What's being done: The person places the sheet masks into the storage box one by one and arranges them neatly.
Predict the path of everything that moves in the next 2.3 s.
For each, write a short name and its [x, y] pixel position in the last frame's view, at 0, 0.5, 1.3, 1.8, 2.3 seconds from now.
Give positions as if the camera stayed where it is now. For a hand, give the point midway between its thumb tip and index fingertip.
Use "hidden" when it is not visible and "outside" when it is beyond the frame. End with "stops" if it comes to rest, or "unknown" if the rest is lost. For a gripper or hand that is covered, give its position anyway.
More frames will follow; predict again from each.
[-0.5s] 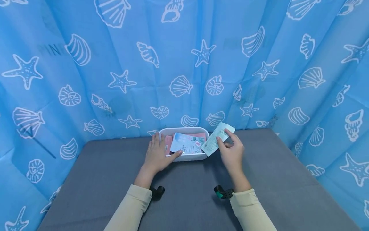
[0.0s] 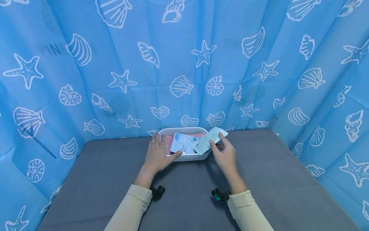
pale green sheet mask packet: [209, 141] [197, 143] [195, 143] stops
right hand: [218, 137] [217, 141] [215, 146] [213, 147] unknown

